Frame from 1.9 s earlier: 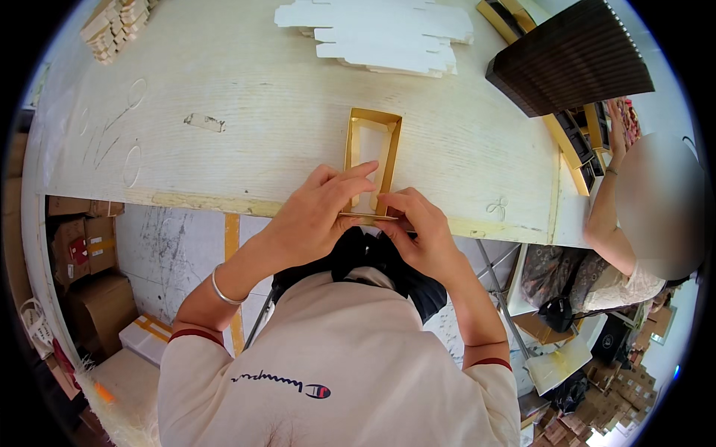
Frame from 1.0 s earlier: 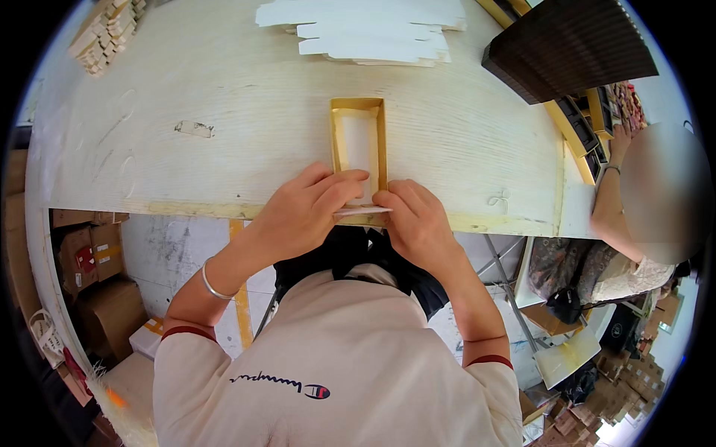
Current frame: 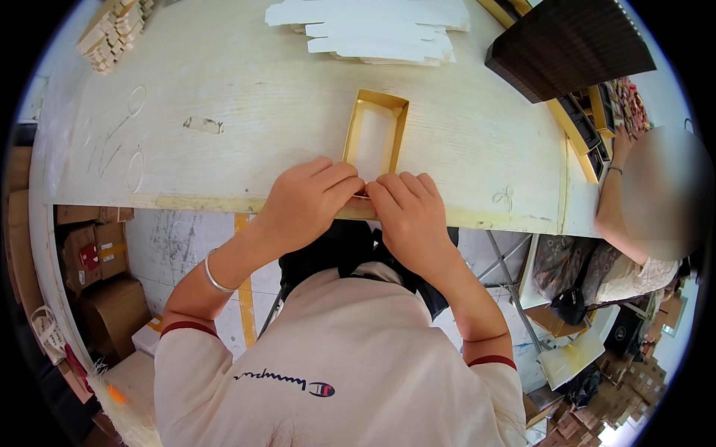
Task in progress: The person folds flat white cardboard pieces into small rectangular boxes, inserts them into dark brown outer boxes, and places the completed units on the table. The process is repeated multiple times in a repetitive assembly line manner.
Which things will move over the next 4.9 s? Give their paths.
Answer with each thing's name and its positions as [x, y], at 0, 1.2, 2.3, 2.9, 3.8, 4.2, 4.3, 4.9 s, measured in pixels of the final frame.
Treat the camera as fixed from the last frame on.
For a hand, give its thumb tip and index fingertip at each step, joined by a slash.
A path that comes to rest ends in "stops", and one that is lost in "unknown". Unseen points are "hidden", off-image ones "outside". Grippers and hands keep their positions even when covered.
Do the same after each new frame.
gold cardboard box: [374, 143] [376, 164] [381, 159] [400, 182] [385, 162] [374, 157] [377, 168] [370, 175]
dark brown plastic tray insert: hidden hidden [467, 190] [408, 173] [384, 157] [374, 151] [379, 163] [373, 168]
left hand: [351, 195]/[353, 186] [337, 194]/[354, 143] [362, 191]/[382, 120] [367, 187]/[403, 131] [373, 208]/[408, 122] [375, 193]/[396, 139] [368, 182]/[392, 138] [347, 191]/[369, 134]
right hand: [377, 205]/[373, 197] [413, 193]/[425, 176] [494, 166]/[487, 160] [433, 155]/[442, 126] [424, 204]/[404, 177] [368, 234]/[393, 173] [370, 223]/[391, 171] [402, 215]/[397, 179]

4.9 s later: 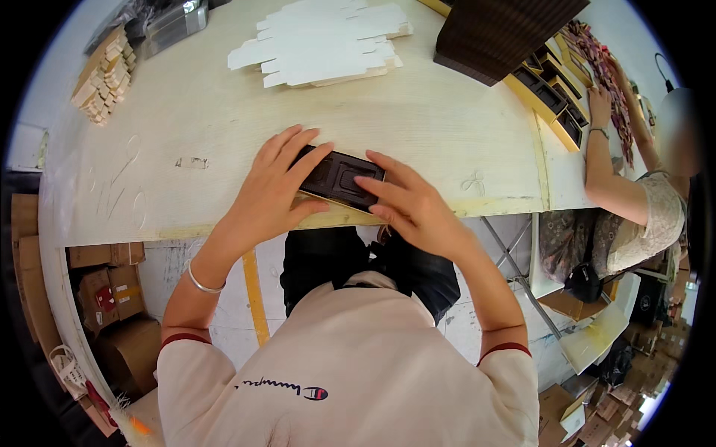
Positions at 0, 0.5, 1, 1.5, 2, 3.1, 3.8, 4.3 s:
gold cardboard box: [339, 184] [349, 177] [347, 183] [346, 187] [337, 191] [340, 174] [511, 154] [553, 95]
dark brown plastic tray insert: [340, 178] [348, 174] [347, 181] [346, 185] [337, 186] [321, 182] [517, 150] [558, 92]
left hand: [324, 203]/[332, 147] [336, 208]/[352, 152] [336, 211]/[353, 156] [333, 208]/[350, 164] [332, 209]/[345, 172] [341, 203]/[337, 155] [307, 319]/[403, 262] unknown
right hand: [375, 216]/[362, 183] [380, 194]/[357, 168] [394, 193]/[378, 180] [391, 195]/[376, 168] [368, 224]/[363, 172] [352, 219]/[344, 148] [567, 146]/[544, 147] [437, 146]/[432, 132]

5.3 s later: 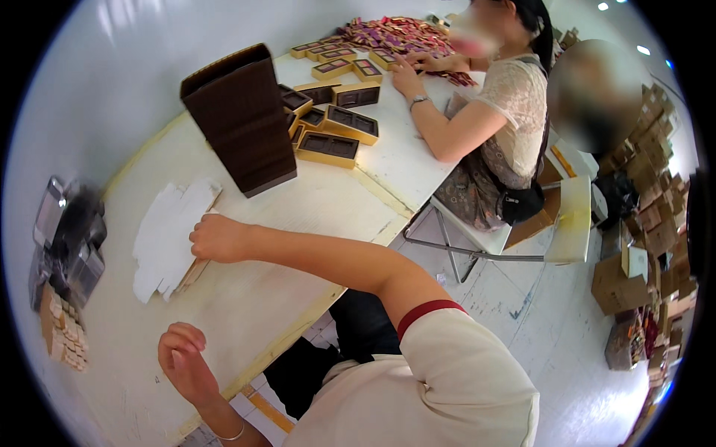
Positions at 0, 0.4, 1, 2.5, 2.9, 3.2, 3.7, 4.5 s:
white and gold folding cardboard box: [185, 237] [248, 304] [250, 315] [268, 333] [274, 331] [275, 327] [269, 315] [260, 312]
left hand: [179, 351]/[187, 339] [250, 367]/[242, 361] [270, 359]/[257, 353] [261, 338]/[253, 333] [293, 358]/[262, 338] [280, 349]/[269, 348] [292, 372]/[276, 335] [293, 339]/[284, 343]
right hand: [206, 258]/[208, 251] [280, 359]/[271, 350] [291, 352]/[282, 347] [299, 333]/[289, 324] [306, 338]/[286, 339] [292, 321]/[292, 311] [312, 337]/[299, 326] [330, 332]/[288, 334]

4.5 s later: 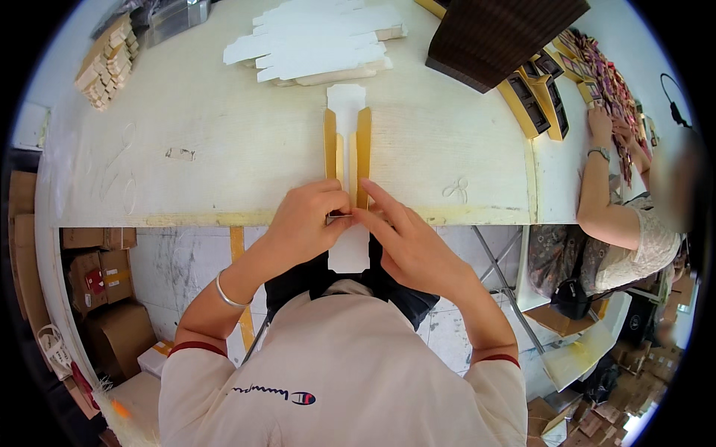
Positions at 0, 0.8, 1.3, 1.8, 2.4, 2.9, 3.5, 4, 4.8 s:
white and gold folding cardboard box: [348, 168] [347, 164] [356, 158] [339, 187] [333, 183] [333, 171] [336, 162] [336, 154] [340, 147]
left hand: [351, 219]/[341, 216] [352, 216]/[344, 210] [320, 196]/[328, 177] [315, 231]/[319, 207] [335, 235]/[330, 223] [333, 223]/[336, 220] [338, 211]/[335, 174] [329, 197]/[321, 165] [323, 195]/[324, 191]
right hand: [391, 245]/[358, 214] [360, 220]/[360, 204] [393, 176]/[392, 166] [385, 228]/[366, 211] [357, 226]/[363, 217] [378, 238]/[353, 213] [353, 205]/[352, 189] [345, 199]/[342, 171] [346, 202]/[347, 196]

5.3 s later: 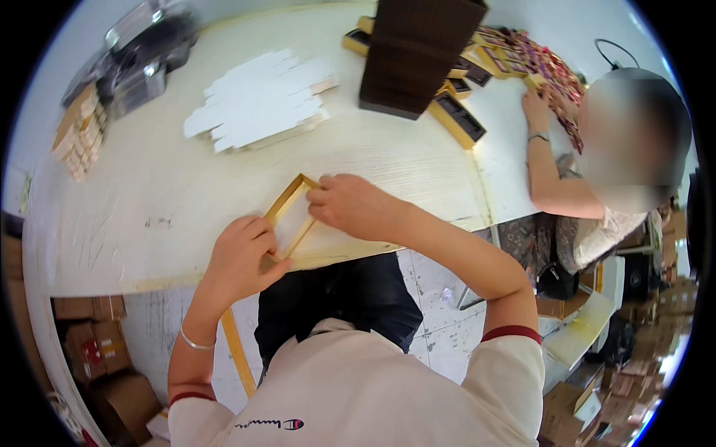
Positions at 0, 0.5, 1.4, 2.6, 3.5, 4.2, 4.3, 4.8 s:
white and gold folding cardboard box: [291, 218] [288, 216] [269, 238] [259, 234] [284, 223] [482, 109] [473, 104] [447, 126]
dark brown plastic tray insert: hidden hidden [338, 200] [287, 222] [285, 221] [486, 105] [478, 101] [467, 105]
white and gold folding cardboard box: hidden hidden hidden hidden hidden [254, 100] [254, 100] [288, 197]
left hand: [283, 264]/[268, 250] [273, 243]/[255, 205] [292, 254]/[274, 189] [302, 257]/[305, 190] [306, 249]/[287, 193] [264, 143]/[259, 120] [263, 140]/[260, 126] [281, 253]/[288, 242]
right hand: [332, 216]/[328, 213] [334, 165]/[323, 140] [368, 171]/[359, 169] [339, 248]/[311, 235] [296, 287]/[301, 217] [483, 120]/[492, 110] [478, 114]/[486, 106] [375, 255]/[380, 229]

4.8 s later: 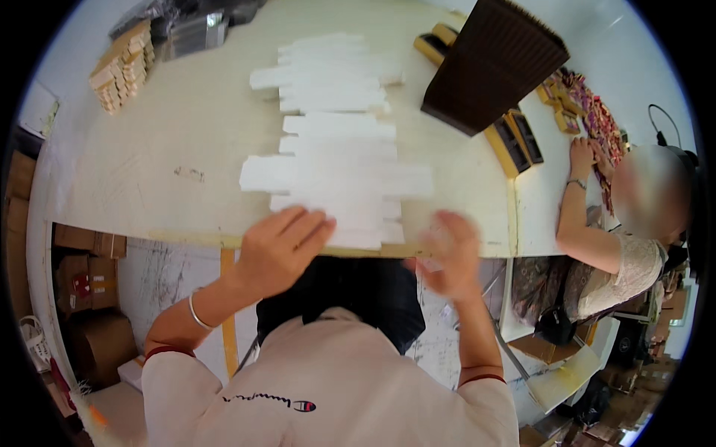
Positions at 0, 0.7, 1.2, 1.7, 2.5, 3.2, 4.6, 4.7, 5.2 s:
white and gold folding cardboard box: [337, 179] [336, 209] [348, 215] [334, 221] [335, 217] [350, 214] [344, 193] [345, 191] [343, 205]
left hand: [315, 233]/[327, 224] [323, 259]/[325, 243] [337, 232]/[326, 220] [318, 205]/[323, 206] [323, 240]/[320, 225] [323, 267]/[335, 245] [334, 232]/[334, 214] [338, 236]/[335, 226] [303, 251]/[305, 238]
right hand: [405, 257]/[419, 233] [354, 260]/[355, 245] [340, 241]/[332, 210] [359, 256]/[358, 240] [350, 225]/[354, 220] [350, 263]/[357, 247] [346, 245]/[350, 227] [349, 245]/[350, 230] [389, 219]/[380, 192]

